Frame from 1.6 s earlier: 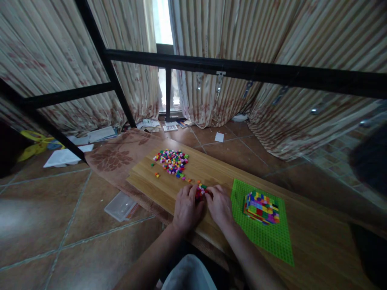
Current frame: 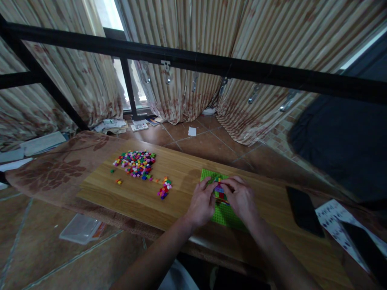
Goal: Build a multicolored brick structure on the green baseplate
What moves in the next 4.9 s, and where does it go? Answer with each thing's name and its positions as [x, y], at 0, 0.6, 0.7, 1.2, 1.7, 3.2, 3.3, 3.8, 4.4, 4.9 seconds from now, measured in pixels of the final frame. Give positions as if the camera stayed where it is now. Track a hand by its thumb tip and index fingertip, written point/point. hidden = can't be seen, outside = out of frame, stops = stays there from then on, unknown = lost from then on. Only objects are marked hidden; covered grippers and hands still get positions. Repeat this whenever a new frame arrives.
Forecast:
small purple brick: hidden hidden hidden hidden hidden [212, 203] [215, 199] [216, 184] stops
left hand: [213, 195]/[219, 184] [215, 196]/[220, 184] [215, 196]/[220, 184] [213, 199]/[219, 186] [157, 209]/[158, 195] [215, 204]/[214, 212] [218, 201]/[215, 208] [214, 183]/[216, 187] [216, 191]/[219, 184] [215, 193]/[219, 184]
right hand: [222, 183]/[220, 184] [224, 190]/[219, 184] [224, 190]/[219, 184] [225, 190]/[217, 185] [182, 201]/[177, 198] [214, 208]/[209, 202] [215, 205]/[212, 200] [220, 184]/[218, 184] [221, 185]/[220, 183] [220, 187]/[217, 184]

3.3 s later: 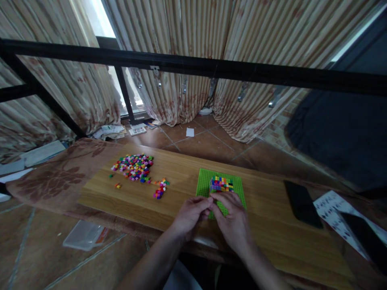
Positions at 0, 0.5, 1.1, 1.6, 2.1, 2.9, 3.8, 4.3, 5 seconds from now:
small purple brick: [211, 197] [213, 182] [213, 183] [213, 185] hidden hidden hidden hidden hidden
small pink brick: hidden hidden hidden hidden hidden [164, 188] [225, 185] [222, 185] hidden
left hand: [214, 198]/[212, 206] [211, 181]/[213, 185] [213, 189]/[216, 182] [212, 191]/[216, 182] [208, 194]/[210, 182] [157, 203]/[160, 192] [204, 203]/[207, 190] [219, 200]/[222, 186] [220, 202]/[222, 185]
right hand: [212, 203]/[209, 198] [216, 182]/[215, 182] [217, 183]/[217, 181] [216, 185]/[214, 183] [217, 187]/[214, 184] [166, 192]/[163, 191] [227, 187]/[223, 186] [225, 186]/[220, 185] [227, 191]/[224, 185]

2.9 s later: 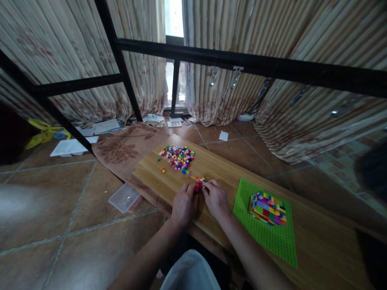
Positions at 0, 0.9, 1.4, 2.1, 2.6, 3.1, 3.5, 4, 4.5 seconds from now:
small pink brick: [203, 184] [278, 205] [272, 202] hidden hidden hidden hidden hidden hidden
small light-colored brick: hidden hidden hidden hidden hidden hidden hidden [207, 181] [221, 207]
left hand: [196, 196]/[199, 187] [249, 214]/[255, 202] [266, 218]/[272, 204] [267, 220]/[272, 203] [268, 221]/[272, 203] [223, 206]/[227, 195] [195, 197]/[195, 184] [198, 194]/[198, 181] [223, 207]/[222, 211]
right hand: [204, 188]/[201, 187] [282, 208]/[274, 205] [277, 206]/[268, 202] [278, 212]/[274, 204] [279, 215]/[273, 204] [261, 235]/[252, 224] [227, 219]/[220, 213] [209, 182]/[207, 183] [224, 211]/[218, 210]

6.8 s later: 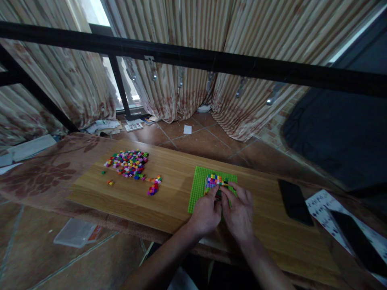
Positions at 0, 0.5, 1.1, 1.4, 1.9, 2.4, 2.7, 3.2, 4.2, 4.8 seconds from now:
small orange brick: hidden hidden hidden hidden hidden [162, 183] [169, 187] [183, 193] [217, 183] [217, 182]
left hand: [220, 203]/[222, 187] [220, 204]/[221, 186] [214, 208]/[214, 190] [177, 205]/[179, 195] [156, 194]/[152, 178] [155, 187]/[158, 179] [156, 187]/[157, 179] [163, 197]/[164, 187] [212, 200]/[218, 186] [213, 201]/[218, 187]
right hand: [225, 195]/[220, 189] [225, 194]/[221, 189] [231, 202]/[226, 192] [202, 218]/[196, 211] [167, 184]/[161, 179] [164, 184]/[162, 185] [171, 187]/[167, 189] [185, 195]/[180, 193] [221, 182]/[218, 184] [219, 182]/[219, 181]

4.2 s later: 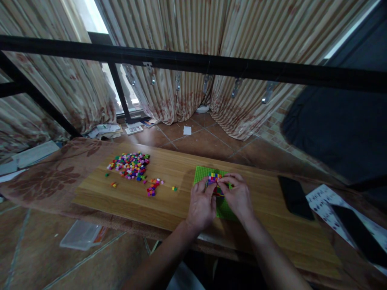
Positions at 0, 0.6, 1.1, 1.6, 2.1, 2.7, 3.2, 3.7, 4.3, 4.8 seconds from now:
small yellow brick: [173, 188] [173, 188] [173, 188] [182, 191] [195, 195] [207, 206] [215, 205] [219, 184] [221, 185] hidden
left hand: [213, 198]/[218, 184] [214, 198]/[218, 185] [175, 192]/[175, 182] [175, 191]/[178, 191] [197, 198]/[197, 195] [207, 207]/[206, 199] [217, 208]/[213, 197] [221, 203]/[220, 185] stops
right hand: [221, 180]/[218, 182] [219, 180]/[219, 180] [237, 180]/[237, 181] [235, 193]/[234, 193] [211, 204]/[205, 200] [211, 210]/[205, 210] [219, 209]/[214, 208] [223, 187]/[217, 185] [225, 187]/[221, 186] [228, 191]/[220, 185]

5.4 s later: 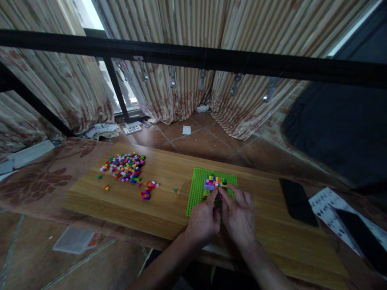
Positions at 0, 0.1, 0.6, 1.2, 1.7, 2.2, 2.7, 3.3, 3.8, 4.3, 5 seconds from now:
small green brick: [175, 191] [175, 191] [175, 191] [175, 191] [175, 191] [175, 191] [175, 191] [185, 206] [218, 187] [212, 182] hidden
left hand: [218, 211]/[219, 190] [217, 211]/[218, 189] [217, 212]/[218, 189] [216, 211]/[216, 188] [216, 209]/[216, 189] [217, 209]/[217, 188] [183, 221]/[188, 208] [174, 217]/[178, 208] [198, 204]/[201, 193] [209, 198]/[212, 184] [210, 201]/[213, 184]
right hand: [226, 199]/[218, 189] [226, 200]/[218, 191] [227, 201]/[219, 188] [225, 201]/[219, 187] [237, 206]/[225, 189] [232, 205]/[221, 189] [191, 202]/[183, 196] [187, 206]/[182, 206] [219, 186]/[217, 184] [215, 184]/[212, 184] [219, 189]/[215, 182]

